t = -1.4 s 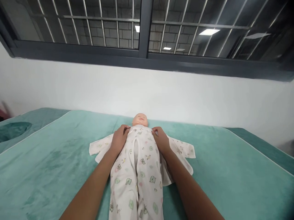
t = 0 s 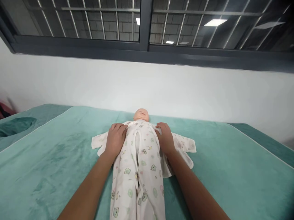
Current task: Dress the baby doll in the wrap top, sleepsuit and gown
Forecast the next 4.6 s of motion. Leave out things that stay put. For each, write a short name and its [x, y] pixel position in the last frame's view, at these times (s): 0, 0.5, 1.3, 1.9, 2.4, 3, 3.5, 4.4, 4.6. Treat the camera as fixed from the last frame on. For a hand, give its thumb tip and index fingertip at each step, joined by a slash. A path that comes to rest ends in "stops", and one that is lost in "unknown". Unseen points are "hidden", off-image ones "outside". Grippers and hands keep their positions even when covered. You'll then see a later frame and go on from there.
baby doll: [142, 116] [142, 116] [142, 115] [141, 114] [142, 116] [141, 118] [142, 118] [140, 121] [140, 121]
white patterned baby pants: [138, 167] [139, 167] [143, 165] [141, 164] [139, 170] [141, 177] [139, 176] [139, 186] [140, 181]
left hand: [126, 131]/[129, 128] [125, 139]/[128, 142] [131, 137]/[132, 136] [129, 136]/[131, 135] [126, 134]/[134, 134] [120, 169]/[126, 157] [126, 173]/[129, 162] outside outside
right hand: [157, 130]/[155, 128] [157, 139]/[152, 137] [155, 141]/[151, 137] [152, 141]/[150, 141] [156, 148]/[150, 140] [156, 188]/[146, 173] [146, 175]/[143, 168] outside outside

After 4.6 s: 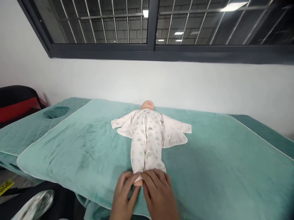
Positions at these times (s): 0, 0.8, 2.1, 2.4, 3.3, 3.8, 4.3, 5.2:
white patterned baby pants: [147, 143] [146, 146] [146, 150] [146, 150] [150, 149] [149, 156] stops
left hand: [137, 185]/[140, 174] [132, 185]/[138, 175] [136, 186]/[142, 184] [129, 144]/[132, 138] [138, 138]/[140, 136] [130, 148]/[134, 150] [122, 131]/[120, 129] [144, 128]/[147, 126]
right hand: [147, 182]/[140, 175] [146, 194]/[138, 190] [170, 190]/[165, 187] [164, 151]/[158, 147] [151, 146]/[149, 139] [166, 155]/[155, 150] [175, 134]/[179, 136] [163, 135]/[161, 131]

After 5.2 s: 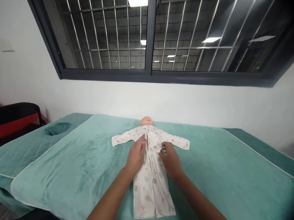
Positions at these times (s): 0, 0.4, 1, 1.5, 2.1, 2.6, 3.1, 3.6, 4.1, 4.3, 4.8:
left hand: [145, 144]/[147, 143] [142, 159]/[145, 156] [141, 128]/[142, 128] [146, 123]/[147, 124] [147, 123]/[148, 125] [147, 123]/[147, 124] [146, 125]/[147, 123] [145, 128]/[147, 129] [144, 126]/[146, 124] [144, 126]/[148, 125] [144, 127]/[147, 127]
right hand: [162, 151]/[161, 147] [165, 159]/[160, 156] [149, 125]/[152, 128] [150, 122]/[150, 125] [149, 121]/[148, 125] [149, 122]/[148, 125] [150, 125]/[148, 124] [148, 131]/[152, 131] [149, 127]/[149, 130] [151, 126]/[149, 127] [149, 127]/[148, 132]

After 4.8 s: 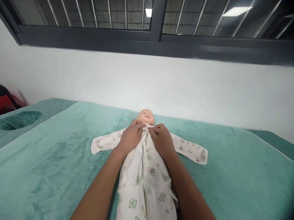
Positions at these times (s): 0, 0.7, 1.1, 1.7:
right hand: [151, 129]/[148, 136] [151, 130]/[149, 126] stops

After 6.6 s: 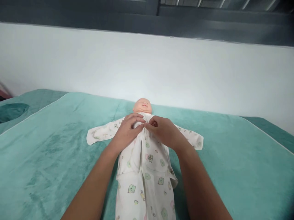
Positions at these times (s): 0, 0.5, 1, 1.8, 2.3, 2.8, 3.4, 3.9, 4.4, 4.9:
left hand: [143, 124]/[146, 123] [142, 122]/[143, 124] [143, 121]/[145, 122] [144, 123]/[146, 119] [141, 125]/[145, 121] [141, 124]/[143, 120] [138, 124]/[145, 124] [142, 137]/[144, 138] [142, 140]/[141, 142] [143, 139]/[142, 139]
right hand: [146, 124]/[154, 131] [149, 122]/[151, 128] [147, 120]/[149, 127] [144, 126]/[147, 124] [144, 126]/[146, 123] [146, 123]/[146, 123] [147, 121]/[147, 122] [147, 144]/[154, 147] [149, 144]/[153, 149] [148, 140]/[153, 148]

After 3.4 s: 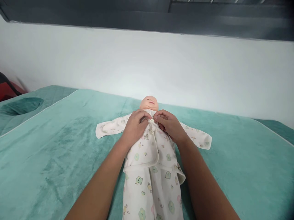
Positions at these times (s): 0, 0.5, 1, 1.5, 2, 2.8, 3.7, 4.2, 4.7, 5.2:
left hand: [146, 120]/[153, 120] [151, 132]/[152, 133] [151, 135]/[150, 136] [152, 134]/[151, 134] [155, 134]/[153, 135] [156, 134]/[152, 135] [154, 134]/[153, 136] [149, 137]/[154, 130] [152, 135]/[154, 131] [157, 134]/[156, 133]
right hand: [155, 118]/[155, 118] [156, 139]/[162, 143] [157, 140]/[161, 145] [156, 136]/[161, 143] [158, 132]/[162, 143] [156, 137]/[157, 136] [154, 139]/[158, 137] [156, 134]/[157, 136] [158, 135]/[159, 135] [158, 134]/[159, 135]

